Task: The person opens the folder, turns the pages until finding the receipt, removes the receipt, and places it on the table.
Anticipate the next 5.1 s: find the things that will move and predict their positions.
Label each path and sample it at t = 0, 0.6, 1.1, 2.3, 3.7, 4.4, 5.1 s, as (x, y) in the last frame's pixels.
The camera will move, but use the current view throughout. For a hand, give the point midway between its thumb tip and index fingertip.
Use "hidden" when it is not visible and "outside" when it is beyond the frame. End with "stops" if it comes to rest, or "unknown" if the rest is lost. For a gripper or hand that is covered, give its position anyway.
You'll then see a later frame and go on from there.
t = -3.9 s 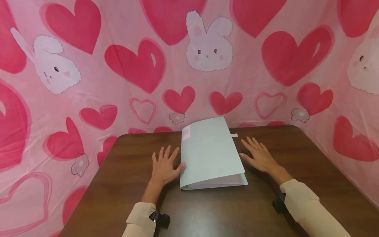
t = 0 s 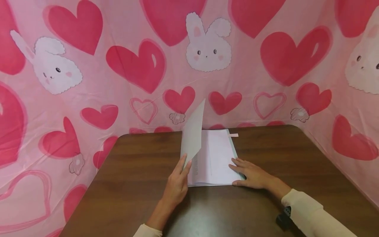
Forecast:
pale green folder: (198, 150) (193, 152) (189, 152) (184, 152) (182, 154) (182, 156) (182, 159)
left hand: (190, 168) (183, 163) (175, 157) (158, 151) (138, 161) (134, 173) (140, 182)

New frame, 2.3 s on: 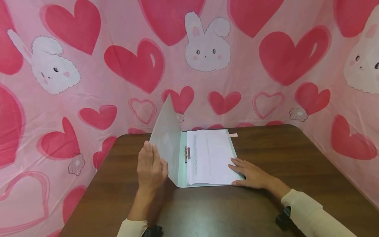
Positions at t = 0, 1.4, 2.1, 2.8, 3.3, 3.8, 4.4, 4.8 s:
left hand: (157, 152) (137, 162) (133, 173) (139, 183) (142, 184) (150, 180) (167, 178) (175, 177)

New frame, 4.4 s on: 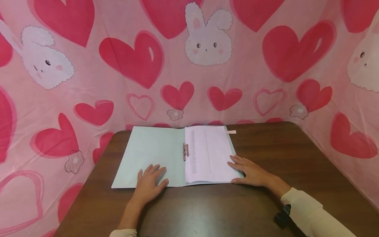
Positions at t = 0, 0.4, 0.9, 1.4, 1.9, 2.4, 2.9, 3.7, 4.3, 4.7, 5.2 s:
left hand: (166, 176) (173, 175) (180, 175) (188, 174) (194, 175) stops

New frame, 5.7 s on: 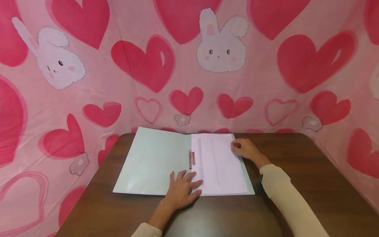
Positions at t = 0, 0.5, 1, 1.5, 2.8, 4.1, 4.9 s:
right hand: (232, 147) (231, 143) (228, 139) (228, 138) (226, 140) (229, 140) (230, 142)

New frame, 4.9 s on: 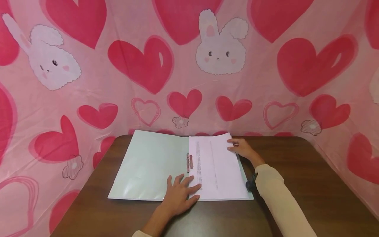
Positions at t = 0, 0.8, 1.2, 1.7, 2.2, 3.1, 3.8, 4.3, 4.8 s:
right hand: (229, 144) (230, 146) (230, 148) (231, 149) (231, 151) (232, 154) (233, 155) (234, 157) (234, 158)

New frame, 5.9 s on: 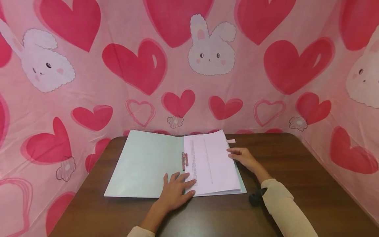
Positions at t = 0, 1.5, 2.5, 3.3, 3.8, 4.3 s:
white printed sheet of paper: (210, 163) (205, 155) (198, 153) (196, 157) (194, 158) (191, 159)
left hand: (196, 188) (194, 184) (197, 149) (199, 140) (199, 138) (193, 139)
right hand: (228, 153) (216, 139) (203, 135) (199, 133) (194, 139) (193, 143)

